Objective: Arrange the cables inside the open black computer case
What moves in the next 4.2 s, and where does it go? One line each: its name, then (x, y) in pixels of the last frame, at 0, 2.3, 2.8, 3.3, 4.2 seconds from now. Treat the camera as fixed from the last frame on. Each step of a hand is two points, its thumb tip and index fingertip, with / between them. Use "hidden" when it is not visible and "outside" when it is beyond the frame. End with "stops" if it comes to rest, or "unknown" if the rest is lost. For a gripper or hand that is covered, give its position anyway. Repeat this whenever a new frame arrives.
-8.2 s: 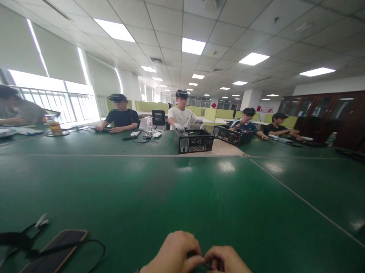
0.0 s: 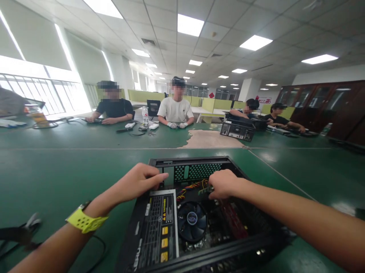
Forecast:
open black computer case with red motherboard: (197, 216) hidden (349, 200) stops

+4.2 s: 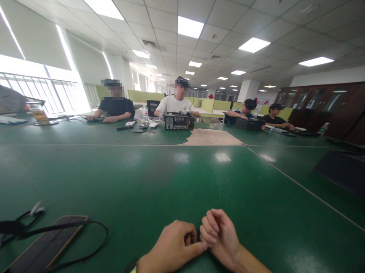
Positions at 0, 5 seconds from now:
left hand: (205, 246)/(194, 249) (188, 219)/(179, 228)
right hand: (212, 211)/(218, 230) (207, 244)/(208, 252)

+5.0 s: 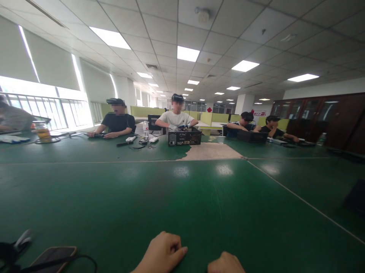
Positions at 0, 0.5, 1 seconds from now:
open black computer case with red motherboard: (356, 199) (356, 199) (312, 235)
left hand: (187, 248)/(176, 260) (186, 249)/(177, 260) (186, 236)/(175, 249)

